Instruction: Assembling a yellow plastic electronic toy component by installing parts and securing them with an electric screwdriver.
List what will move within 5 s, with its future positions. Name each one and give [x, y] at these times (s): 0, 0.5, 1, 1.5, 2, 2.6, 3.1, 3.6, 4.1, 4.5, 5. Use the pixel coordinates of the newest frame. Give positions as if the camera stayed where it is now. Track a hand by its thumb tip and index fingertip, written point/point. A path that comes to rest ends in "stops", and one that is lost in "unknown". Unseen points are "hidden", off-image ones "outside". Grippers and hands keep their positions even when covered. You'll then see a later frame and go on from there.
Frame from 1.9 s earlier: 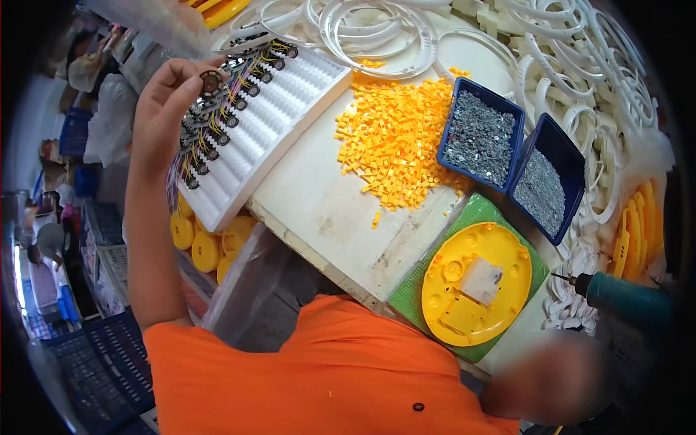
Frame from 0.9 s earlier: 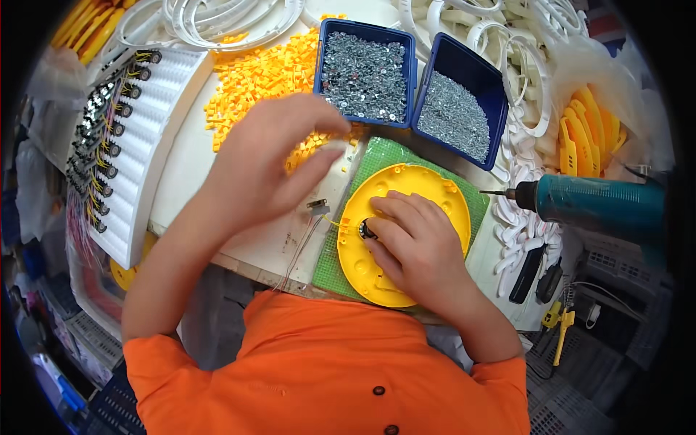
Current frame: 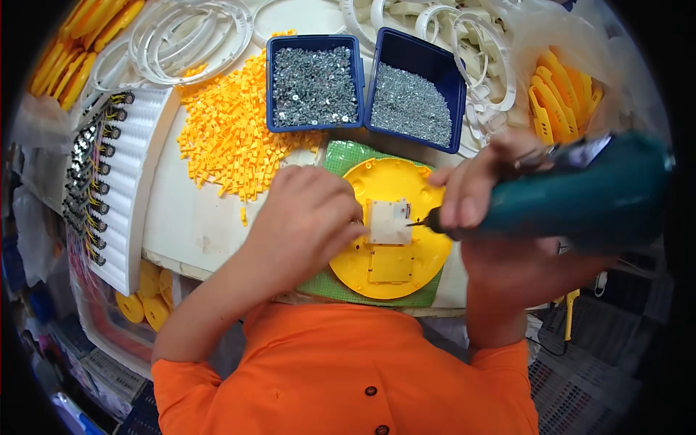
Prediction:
teal electric screwdriver: [555, 203] [520, 272] [496, 219] [482, 212] [466, 212] [524, 247] [521, 246] [518, 241] [502, 263] [489, 263] [483, 269]
left hand: [357, 227]/[348, 219] [358, 252]/[359, 240] [356, 234]/[346, 211] [359, 231]/[345, 215] [357, 231]/[348, 215] [286, 92]/[288, 90] [330, 201]/[333, 198] [316, 112]/[316, 100] [354, 240]/[365, 222] [357, 246]/[368, 226] [349, 282]/[355, 222]
right hand: [631, 206]/[499, 104] [523, 252]/[460, 225] [554, 255]/[433, 149] [547, 249]/[418, 149] [504, 239]/[387, 175] [582, 280]/[459, 165] [571, 285]/[432, 171] [580, 263]/[445, 161] [564, 288]/[427, 181] [550, 297]/[412, 189] [543, 306]/[437, 216]

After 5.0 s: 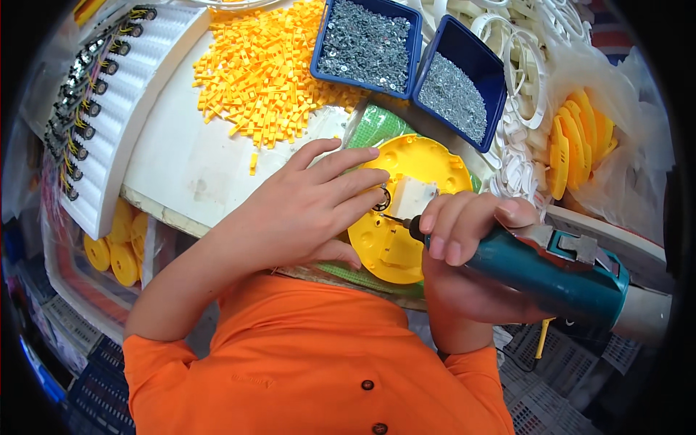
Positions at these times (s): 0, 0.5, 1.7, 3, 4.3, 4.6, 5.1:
small speaker with wires and circuit board: [382, 199] [383, 199] [382, 193] [391, 202] [401, 203] [387, 181] [391, 180]
teal electric screwdriver: [527, 266] [511, 269] [634, 144] stops
yellow soldering iron: [543, 337] [543, 337] [543, 337] [543, 337] [525, 348] [499, 320] [480, 312]
left hand: [354, 259]/[376, 196] [360, 261]/[380, 195] [327, 360]/[343, 302] [288, 180]/[303, 164] [344, 252]/[358, 255] [343, 243]/[356, 246] [367, 220]/[379, 216]
right hand: [566, 310]/[512, 203] [550, 314]/[493, 204] [614, 245]/[592, 141] [443, 260]/[436, 248] [509, 339]/[521, 331] [462, 313]/[486, 297] [453, 313]/[477, 294]

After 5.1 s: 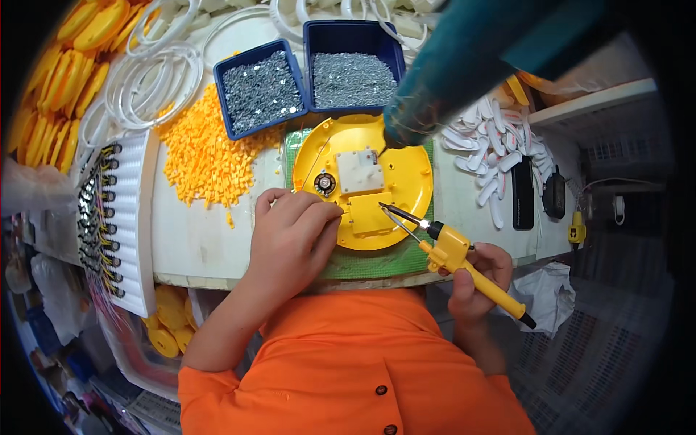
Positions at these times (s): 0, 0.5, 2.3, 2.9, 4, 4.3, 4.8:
yellow soldering iron: [462, 261] [418, 264] [459, 258] [479, 255] [459, 278] [455, 277] [450, 279]
left hand: [330, 224]/[334, 216] [335, 213]/[330, 211] [334, 212]/[331, 212] [316, 148]/[306, 144] [376, 226]/[375, 219] stops
right hand: [458, 273]/[479, 242] [412, 288]/[435, 255] [455, 292]/[485, 249] [477, 288]/[499, 248] [442, 298]/[467, 277] [440, 295]/[466, 275] [433, 304]/[459, 281]

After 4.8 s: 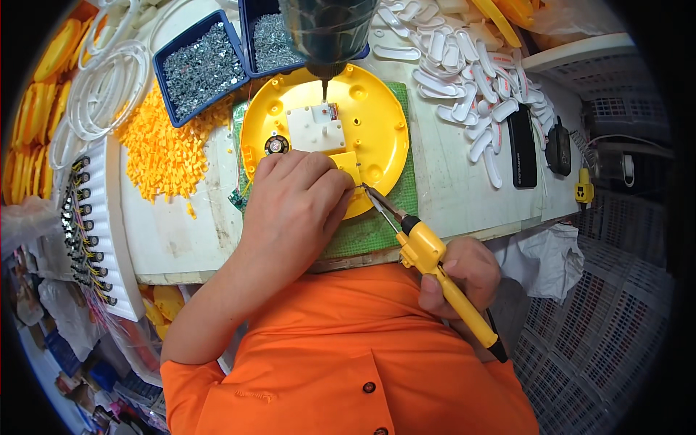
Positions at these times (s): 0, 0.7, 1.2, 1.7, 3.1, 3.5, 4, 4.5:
round yellow toy shell: [325, 141] [325, 141] [327, 145] [326, 206] [333, 206] stops
small speaker with wires and circuit board: [276, 146] [278, 145] [282, 150] [278, 215] hidden hidden hidden hidden
yellow soldering iron: [433, 261] [477, 162] [432, 122] [437, 192] [457, 215] [448, 219] [444, 220] [453, 218]
left hand: [346, 196]/[342, 188] [347, 195]/[341, 189] [253, 177]/[237, 176] [158, 144]/[166, 149] [316, 203]/[308, 195] stops
right hand: [422, 284]/[449, 258] [451, 179]/[472, 133] [404, 145]/[422, 94] [407, 211]/[429, 168] [470, 229]/[461, 200] [462, 233]/[450, 207] [458, 235]/[447, 211] [471, 232]/[458, 207]

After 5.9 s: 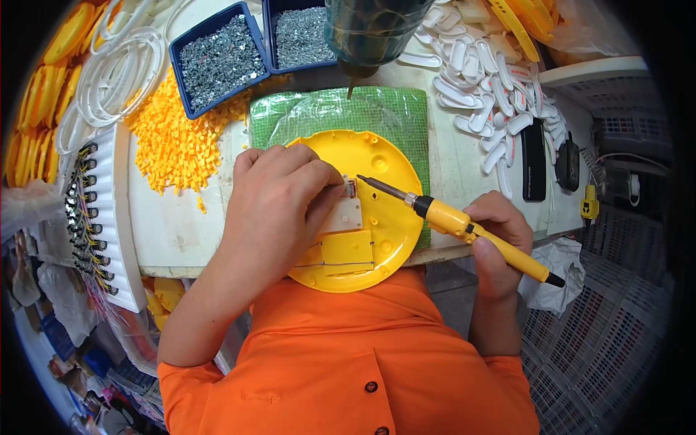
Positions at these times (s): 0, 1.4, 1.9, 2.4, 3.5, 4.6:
yellow soldering iron: [465, 228] [608, 211] stops
left hand: [332, 191]/[329, 186] [308, 186]/[303, 178] [175, 179]/[171, 173] [182, 138]/[178, 137] [207, 194]/[208, 201] [275, 231]/[273, 216]
right hand: [475, 243]/[466, 214] [568, 204]/[565, 195] [279, 270]/[261, 253] [270, 273]/[259, 250] [243, 232]/[247, 229] [294, 248]/[276, 217]

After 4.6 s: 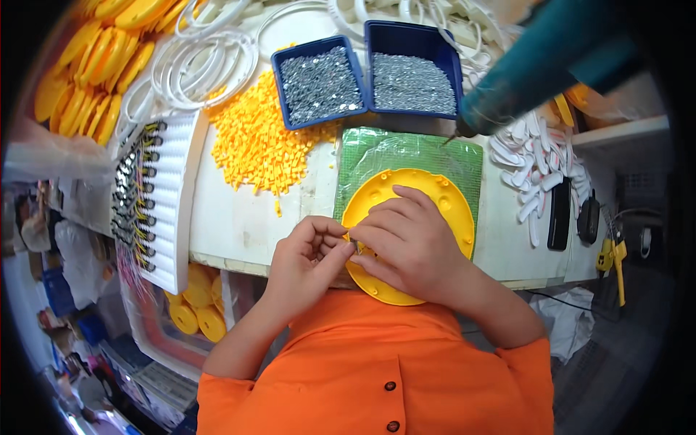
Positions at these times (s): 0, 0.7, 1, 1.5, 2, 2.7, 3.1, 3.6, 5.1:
round yellow toy shell: [409, 236] [402, 237] [400, 236] [407, 238] [409, 238] [409, 234] [387, 228] [378, 217] [399, 230]
small speaker with wires and circuit board: [359, 246] [370, 233] [369, 235] [368, 235] [370, 235] [370, 234] [350, 225] [338, 217] [360, 229]
small curved white plastic piece: hidden hidden hidden hidden [459, 184] [428, 164] stops
left hand: [346, 245]/[345, 232] [342, 234]/[350, 210] [338, 248]/[363, 231] [336, 237]/[363, 222] [341, 238]/[365, 219] [340, 240]/[360, 219] [325, 228]/[342, 207] [312, 217]/[328, 198] [331, 232]/[352, 217]
right hand: [362, 262]/[356, 232] [405, 242]/[410, 201] [426, 242]/[428, 206] [485, 117]/[485, 108] [473, 186]/[466, 174] [459, 172]/[458, 148] unknown

